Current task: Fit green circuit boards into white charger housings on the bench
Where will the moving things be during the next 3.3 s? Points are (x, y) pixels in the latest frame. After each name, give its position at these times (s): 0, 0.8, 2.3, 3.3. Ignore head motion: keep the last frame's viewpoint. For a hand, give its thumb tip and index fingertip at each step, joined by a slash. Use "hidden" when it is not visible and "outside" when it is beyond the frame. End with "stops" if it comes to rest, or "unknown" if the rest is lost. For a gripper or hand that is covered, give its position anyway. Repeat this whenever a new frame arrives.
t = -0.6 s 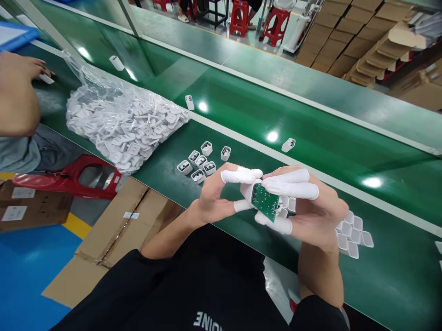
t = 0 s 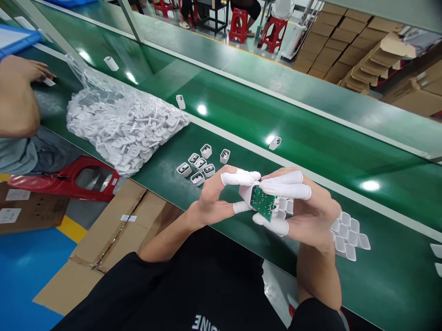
white charger housing: (247, 194) (247, 192) (244, 181) (246, 178)
green circuit board: (262, 202) (262, 201) (247, 180) hidden
left hand: (255, 210)/(251, 180) (256, 210)/(253, 180) (254, 205)/(241, 173) (260, 191)/(246, 181)
right hand: (254, 214)/(268, 188) (253, 214)/(265, 186) (248, 194)/(247, 187) (257, 188)/(254, 173)

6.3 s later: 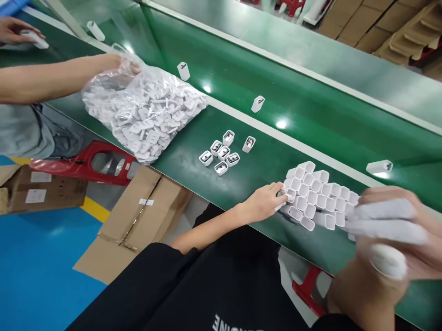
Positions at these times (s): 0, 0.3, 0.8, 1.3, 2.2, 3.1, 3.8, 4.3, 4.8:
white charger housing: (221, 168) (221, 168) (224, 179) (239, 194) (249, 208) (267, 204) (269, 209) stops
green circuit board: hidden hidden (225, 178) (234, 188) (250, 207) (280, 214) (301, 230) stops
left hand: (278, 200)/(285, 201) (255, 202)/(254, 197) (222, 186)/(221, 173) (235, 195)/(242, 191) (250, 221)/(253, 205) (277, 206)/(271, 199) stops
right hand: (341, 219)/(338, 219) (247, 179)/(243, 176) (226, 181)/(224, 177) (245, 197)/(244, 200) (261, 223)/(265, 212) (272, 219)/(283, 203) (283, 236)/(323, 225) (279, 237)/(322, 226) (280, 236)/(320, 223)

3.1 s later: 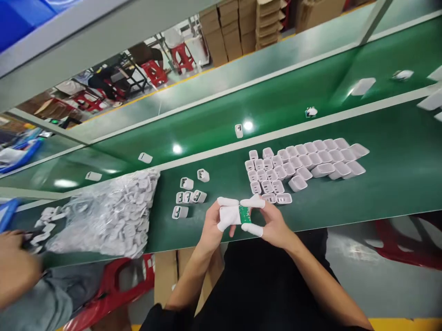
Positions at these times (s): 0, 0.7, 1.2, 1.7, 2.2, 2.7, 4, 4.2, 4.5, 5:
white charger housing: (231, 215) (229, 220) (227, 221) (227, 220) (230, 219) (229, 209) (219, 198) (220, 199) (222, 200) (216, 198)
green circuit board: (244, 215) (246, 222) (244, 223) (244, 222) (243, 221) (233, 204) hidden hidden hidden hidden
left hand: (235, 212)/(235, 206) (226, 212)/(233, 207) (225, 215)/(231, 207) (225, 215)/(231, 207) (230, 214)/(235, 206) (226, 202)/(227, 196) (214, 208)/(213, 192) (217, 209)/(216, 194) (220, 211)/(218, 197) (211, 206)/(215, 195)
right hand: (241, 224)/(240, 204) (245, 236)/(248, 207) (243, 239)/(247, 209) (242, 238)/(245, 207) (239, 234)/(240, 207) (234, 220)/(232, 209) (221, 197)/(216, 188) (220, 199)/(218, 190) (220, 200)/(222, 194) (214, 193)/(215, 193)

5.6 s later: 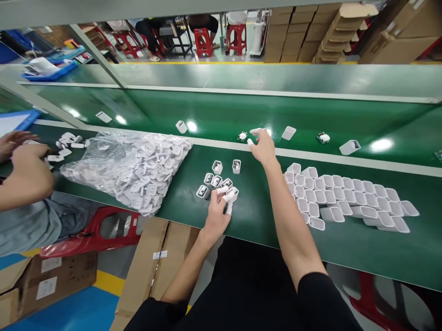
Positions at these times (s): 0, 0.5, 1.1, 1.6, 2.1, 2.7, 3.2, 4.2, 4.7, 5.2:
white charger housing: (289, 133) (289, 133) (266, 131) (297, 129) (301, 138) (318, 136) (319, 135) (327, 141) (367, 133) (380, 128)
green circuit board: (242, 136) (237, 138) (287, 113) (345, 125) (374, 145) (333, 146) (329, 146) hidden hidden hidden
green circuit board: (323, 138) (323, 138) (323, 138) (323, 138) (323, 138) (323, 138) (323, 138) (323, 138) (231, 128) (221, 125)
left hand: (228, 203)/(236, 194) (232, 197)/(229, 191) (264, 117)/(255, 120) (309, 133)/(312, 117) (353, 120)/(324, 116) (370, 128)/(353, 107) (369, 127)/(354, 108) (363, 139)/(342, 132) (237, 128)/(234, 120) (226, 129)/(225, 124)
right hand: (250, 141)/(249, 133) (234, 142)/(234, 135) (282, 105)/(281, 107) (367, 121)/(374, 98) (397, 137)/(435, 100) (338, 148)/(402, 110) (334, 149)/(390, 113) (338, 143)/(342, 121) (362, 139)/(430, 99) (383, 136)/(439, 94)

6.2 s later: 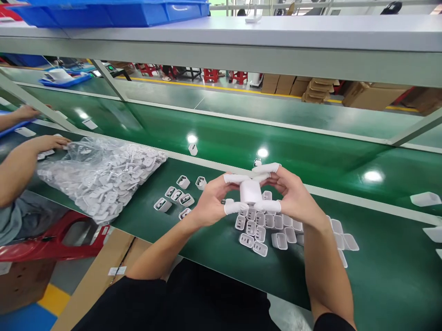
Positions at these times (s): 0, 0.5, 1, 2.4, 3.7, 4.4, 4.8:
white charger housing: (251, 191) (238, 187) (244, 178) (213, 154) stops
green circuit board: (230, 204) (231, 204) (232, 203) (229, 196) (315, 162) (320, 164) (300, 177)
green circuit board: (258, 163) (258, 163) (258, 163) (214, 160) (224, 207) stops
white charger housing: (253, 191) (253, 191) (253, 191) hidden (253, 182) (266, 159) (256, 165)
left hand: (249, 210)/(248, 180) (238, 196)/(232, 177) (240, 183)/(232, 171) (215, 163)/(216, 157) (246, 185)/(251, 186) (270, 154)/(267, 155) (284, 171)/(271, 160)
right hand: (251, 209)/(250, 172) (244, 199)/(244, 175) (251, 176)/(250, 162) (230, 200)/(226, 190) (329, 147)/(305, 150) (316, 174)/(336, 153) (292, 186)/(313, 163)

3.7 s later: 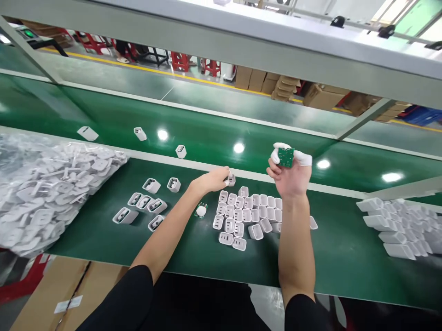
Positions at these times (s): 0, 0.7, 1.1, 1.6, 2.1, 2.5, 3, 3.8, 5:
green circuit board: (285, 157) (289, 161) (273, 175) (249, 186) (248, 184) (247, 182) (247, 181) (242, 161) hidden
white charger housing: (230, 179) (242, 158) (232, 165) (238, 175) (238, 174) (238, 174) (241, 173) (240, 162) (261, 168)
left hand: (224, 182)/(228, 183) (245, 152)/(242, 152) (259, 168)/(246, 158) (256, 169)/(242, 171) (257, 170)/(243, 170) (256, 169)/(246, 169) (257, 171)/(245, 170) (260, 172)/(247, 167) (264, 179)/(254, 169)
right hand: (296, 143)/(276, 146) (287, 170)/(303, 149) (266, 184)/(284, 161) (242, 196)/(258, 174) (242, 194)/(257, 173) (241, 193)/(255, 172) (240, 192)/(253, 169) (245, 186)/(240, 158) (266, 168)/(262, 161)

